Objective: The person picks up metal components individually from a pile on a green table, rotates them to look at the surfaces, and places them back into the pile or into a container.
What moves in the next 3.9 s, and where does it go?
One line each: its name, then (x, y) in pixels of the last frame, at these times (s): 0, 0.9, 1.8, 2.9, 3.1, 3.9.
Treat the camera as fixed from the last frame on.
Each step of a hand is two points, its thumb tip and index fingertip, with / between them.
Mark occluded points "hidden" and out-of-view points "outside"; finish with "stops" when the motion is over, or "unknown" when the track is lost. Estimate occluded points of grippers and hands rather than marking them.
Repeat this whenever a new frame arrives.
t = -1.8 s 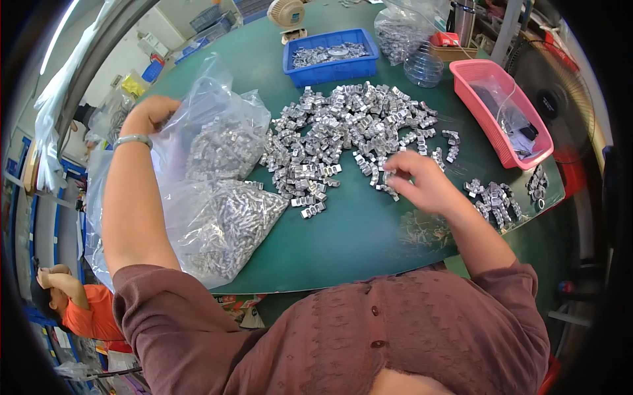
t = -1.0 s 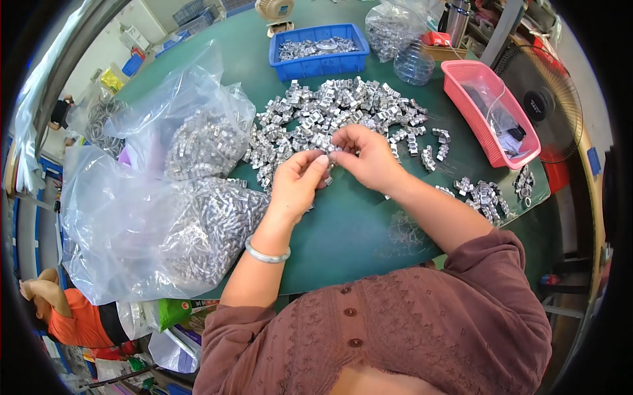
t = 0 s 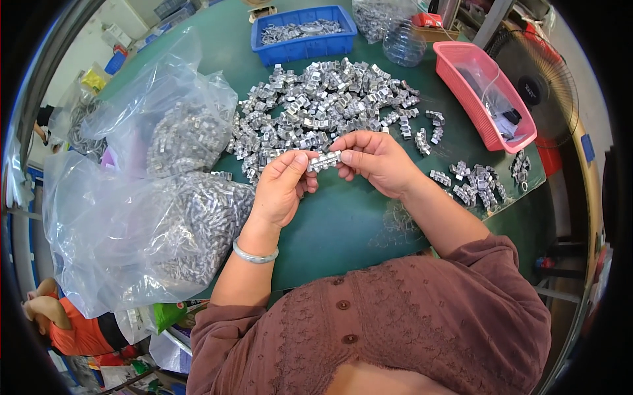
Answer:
left hand: (301, 155)/(316, 156) (304, 155)/(317, 159) (310, 157)/(321, 174) (311, 158)/(320, 176) unknown
right hand: (344, 154)/(334, 149) (344, 160)/(334, 152) (341, 165)/(339, 159) stops

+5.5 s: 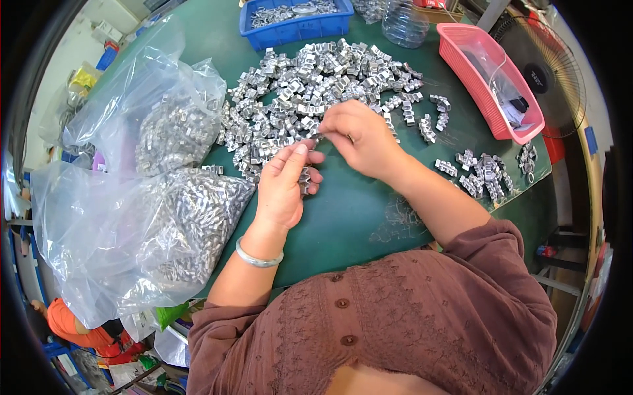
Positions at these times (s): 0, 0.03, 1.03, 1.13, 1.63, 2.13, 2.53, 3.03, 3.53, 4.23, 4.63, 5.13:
silver metal link piece: (305, 180) (306, 180) (298, 182) (298, 182) (298, 180) (300, 179) (305, 171) (278, 167) (289, 173) (298, 178) stops
silver metal link piece: (318, 138) (315, 140) (321, 146) (321, 146) (319, 147) (319, 147) (310, 146) (285, 160) hidden hidden hidden hidden
silver metal link piece: hidden hidden hidden hidden hidden hidden hidden hidden (320, 130) (320, 141) stops
left hand: (300, 148)/(311, 145) (303, 148)/(314, 144) (298, 152)/(311, 144) (299, 153)/(310, 144) (297, 149)/(308, 140) (297, 148)/(310, 142) (294, 145)/(305, 132) (270, 141)/(281, 134) (284, 142)/(292, 137) (295, 149)/(304, 146) (294, 148)/(302, 149) unknown
right hand: (331, 135)/(326, 129) (330, 139)/(326, 133) (339, 129)/(328, 130) (340, 128)/(329, 131) (338, 135)/(331, 135) (337, 135)/(331, 135) (332, 152)/(326, 142) (335, 138)/(332, 129) (334, 125)/(332, 124) (337, 131)/(329, 133) (338, 132)/(330, 135) unknown

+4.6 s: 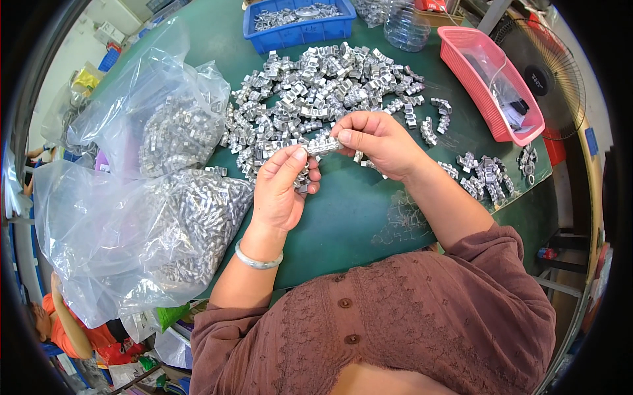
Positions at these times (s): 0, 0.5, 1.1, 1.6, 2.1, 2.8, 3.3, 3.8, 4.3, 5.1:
silver metal link piece: (323, 144) (322, 145) (320, 147) (314, 142) (294, 148) hidden hidden hidden hidden hidden
silver metal link piece: hidden hidden hidden hidden hidden hidden (326, 136) (319, 140) (313, 142) (307, 151)

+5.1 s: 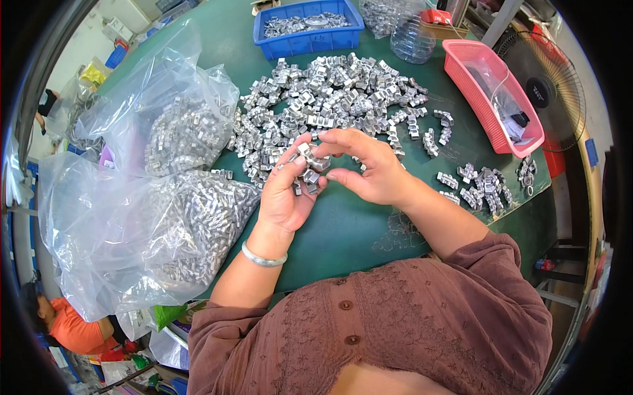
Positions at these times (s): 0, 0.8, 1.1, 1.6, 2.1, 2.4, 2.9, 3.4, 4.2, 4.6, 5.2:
silver metal link piece: (313, 158) (314, 171) (312, 177) hidden hidden hidden hidden hidden hidden hidden hidden
silver metal link piece: hidden hidden (321, 128) (325, 150) (327, 152) (323, 154) (317, 155) (315, 170) hidden hidden hidden
silver metal link piece: hidden hidden hidden hidden hidden hidden hidden hidden (329, 145) (328, 149) (315, 157)
left hand: (301, 158)/(306, 137) (299, 161)/(305, 148) (300, 157)/(307, 151) (305, 156)/(318, 162) (307, 156)/(322, 162) (311, 158)/(320, 156) (310, 162)/(315, 141) (303, 163)/(313, 147) stops
right hand: (334, 168)/(323, 136) (333, 128)/(332, 119) (336, 128)/(335, 122) (344, 147)/(329, 145) (344, 148)/(327, 144) (344, 156)/(326, 146) (348, 155)/(335, 135) (347, 133)/(350, 123) (352, 137)/(340, 136) (350, 142)/(338, 140) (340, 165)/(333, 160)

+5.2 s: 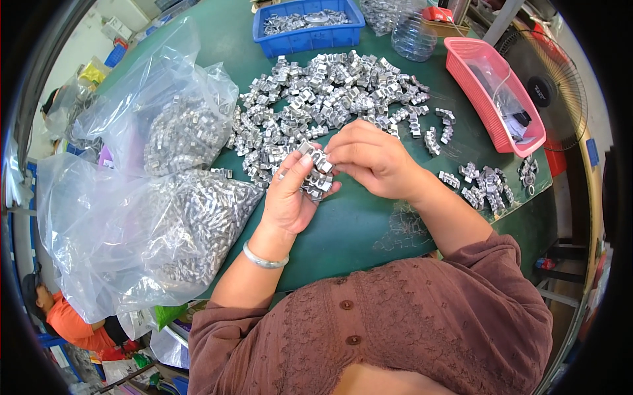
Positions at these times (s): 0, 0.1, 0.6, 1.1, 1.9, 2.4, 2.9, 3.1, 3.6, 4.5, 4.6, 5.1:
silver metal link piece: (315, 156) (316, 157) (316, 156) (317, 170) hidden hidden hidden hidden hidden hidden hidden hidden
silver metal link piece: hidden hidden hidden (339, 151) (325, 150) (326, 151) (325, 151) (325, 151) (325, 149) (323, 154) (321, 155) (314, 147)
left hand: (302, 155)/(316, 147) (304, 157)/(316, 148) (295, 158)/(308, 136) (303, 161)/(309, 142) (311, 159)/(320, 154) (310, 160)/(322, 155) (309, 157)/(321, 158) (308, 158)/(320, 158) (307, 158)/(323, 160) (308, 159)/(314, 141) (310, 161)/(311, 139) (307, 158)/(310, 138)
right hand: (341, 164)/(334, 159) (345, 158)/(337, 151) (360, 137)/(358, 130) (353, 147)/(351, 139) (339, 158)/(341, 139) (340, 161)/(340, 138) (340, 161)/(335, 139) (343, 151)/(335, 142) (346, 143)/(336, 140) (343, 160)/(336, 141) (343, 162)/(337, 140) (345, 156)/(338, 134)

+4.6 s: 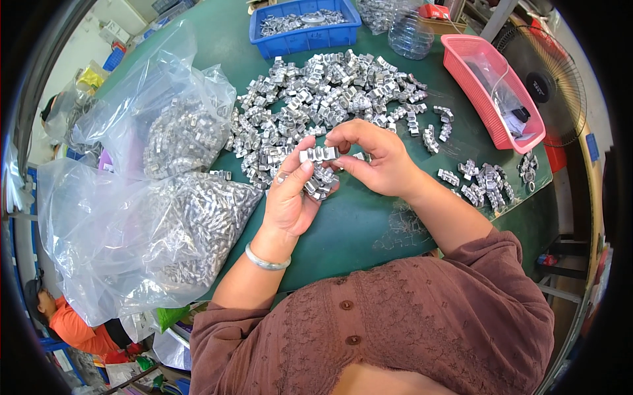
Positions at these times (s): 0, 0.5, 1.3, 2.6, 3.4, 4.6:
silver metal link piece: hidden hidden hidden (342, 161) (327, 150) (328, 145)
left hand: (307, 161)/(308, 138) (304, 157)/(307, 137) (132, 79)/(130, 73) (304, 145)/(286, 123) (329, 162)/(323, 137) (323, 163)/(312, 133)
right hand: (341, 161)/(333, 139) (342, 155)/(335, 133) (346, 147)/(341, 139) (355, 156)/(348, 156) (340, 147)/(329, 139) (349, 137)/(339, 131)

